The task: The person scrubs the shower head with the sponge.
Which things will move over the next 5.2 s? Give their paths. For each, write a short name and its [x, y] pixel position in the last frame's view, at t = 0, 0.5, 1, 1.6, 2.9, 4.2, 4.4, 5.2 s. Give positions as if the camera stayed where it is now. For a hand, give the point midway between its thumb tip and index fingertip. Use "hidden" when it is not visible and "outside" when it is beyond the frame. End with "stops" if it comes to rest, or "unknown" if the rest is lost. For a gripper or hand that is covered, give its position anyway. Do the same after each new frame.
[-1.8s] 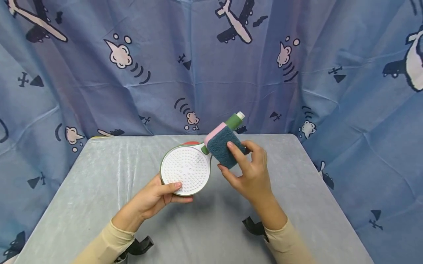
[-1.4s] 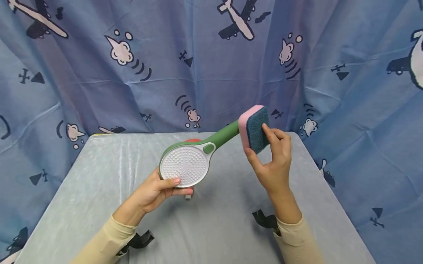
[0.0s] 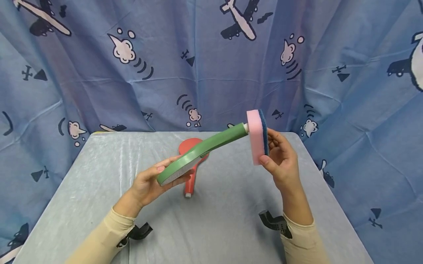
green shower head: [197, 153] [200, 163] [200, 162] [203, 158] [198, 157] [192, 155] [194, 158] [190, 155]
pink and blue sponge: [258, 136] [256, 134] [229, 149] [244, 134] [249, 136] [221, 150] [240, 140] [246, 134]
left hand: [184, 163] [191, 177] [190, 172] [187, 166] [179, 165] [182, 167] [184, 168] [170, 162]
right hand: [268, 142] [267, 141] [241, 158] [249, 145] [252, 142] [227, 155] [242, 145] [254, 139]

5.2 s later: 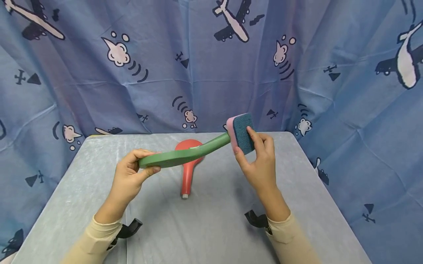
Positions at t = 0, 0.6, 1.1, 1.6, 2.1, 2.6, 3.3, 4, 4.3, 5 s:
green shower head: [185, 155] [182, 152] [179, 153] [187, 158] [178, 149] [175, 143] [167, 139] [156, 148] [160, 154] [175, 159]
pink and blue sponge: [241, 133] [238, 133] [236, 136] [241, 134] [240, 137] [239, 137] [230, 141] [201, 169] [187, 185] [187, 179]
left hand: [166, 163] [158, 153] [155, 148] [165, 163] [155, 147] [151, 146] [148, 144] [139, 141] [149, 146] [174, 160]
right hand: [248, 138] [244, 141] [249, 140] [252, 137] [253, 138] [250, 139] [241, 142] [213, 172] [198, 192] [199, 183]

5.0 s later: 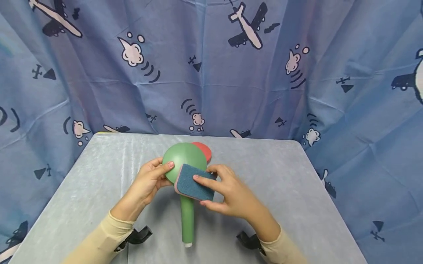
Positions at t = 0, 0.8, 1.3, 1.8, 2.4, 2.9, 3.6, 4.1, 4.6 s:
green shower head: [184, 161] [171, 170] [158, 163] [154, 164] stops
pink and blue sponge: [196, 183] [221, 159] [224, 157] [228, 153] [228, 153] [228, 154] [232, 152] stops
left hand: [182, 162] [166, 153] [156, 144] [155, 147] [157, 149] [154, 150] [162, 153] [192, 166] [200, 163]
right hand: [207, 188] [228, 164] [231, 162] [236, 157] [236, 157] [237, 157] [240, 156] stops

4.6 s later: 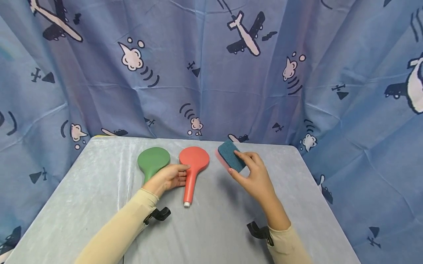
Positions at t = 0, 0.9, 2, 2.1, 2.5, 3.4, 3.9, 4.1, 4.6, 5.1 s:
red shower head: [193, 168] [195, 167] [198, 175] [199, 174] [193, 166] [197, 164] [196, 160] [199, 164] [197, 161] [199, 165]
pink and blue sponge: [231, 158] [230, 158] [226, 156] [227, 157] [212, 166] [237, 148] [221, 160] [239, 147] [234, 150] [231, 152]
left hand: [197, 167] [201, 172] [200, 184] [201, 185] [196, 179] [193, 177] [192, 173] [193, 174] [193, 172] [193, 176]
right hand: [239, 161] [238, 161] [236, 162] [237, 162] [222, 172] [241, 159] [231, 167] [242, 158] [238, 159] [238, 161]

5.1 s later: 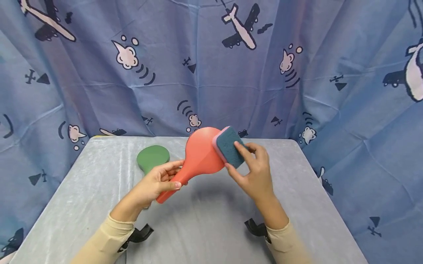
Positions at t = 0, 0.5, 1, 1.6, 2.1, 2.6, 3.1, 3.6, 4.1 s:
red shower head: [196, 161] [193, 161] [193, 165] [201, 167] [202, 171] [202, 172] [195, 167] [190, 161] [190, 156]
pink and blue sponge: [229, 147] [216, 158] [215, 161] [226, 151] [227, 150] [226, 151] [212, 160] stops
left hand: [192, 173] [191, 172] [194, 176] [197, 178] [198, 182] [199, 185] [196, 176] [191, 172] [193, 169]
right hand: [235, 156] [226, 164] [225, 166] [231, 159] [232, 158] [234, 157] [224, 166] [220, 166] [220, 167]

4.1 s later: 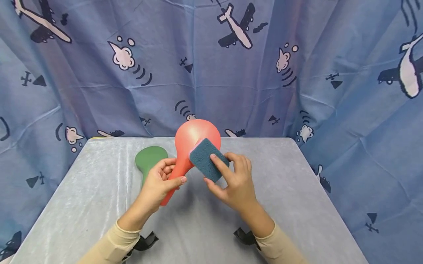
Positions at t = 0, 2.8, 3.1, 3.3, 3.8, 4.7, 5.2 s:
red shower head: [187, 156] [192, 162] [189, 159] [193, 160] [188, 157] [198, 167] [198, 166]
pink and blue sponge: [209, 159] [233, 151] [215, 168] [238, 147] [231, 152] [232, 148] [234, 151]
left hand: [190, 169] [188, 177] [186, 174] [187, 176] [183, 173] [191, 179] [192, 179]
right hand: [217, 166] [241, 163] [232, 170] [245, 159] [241, 160] [244, 149] [246, 150]

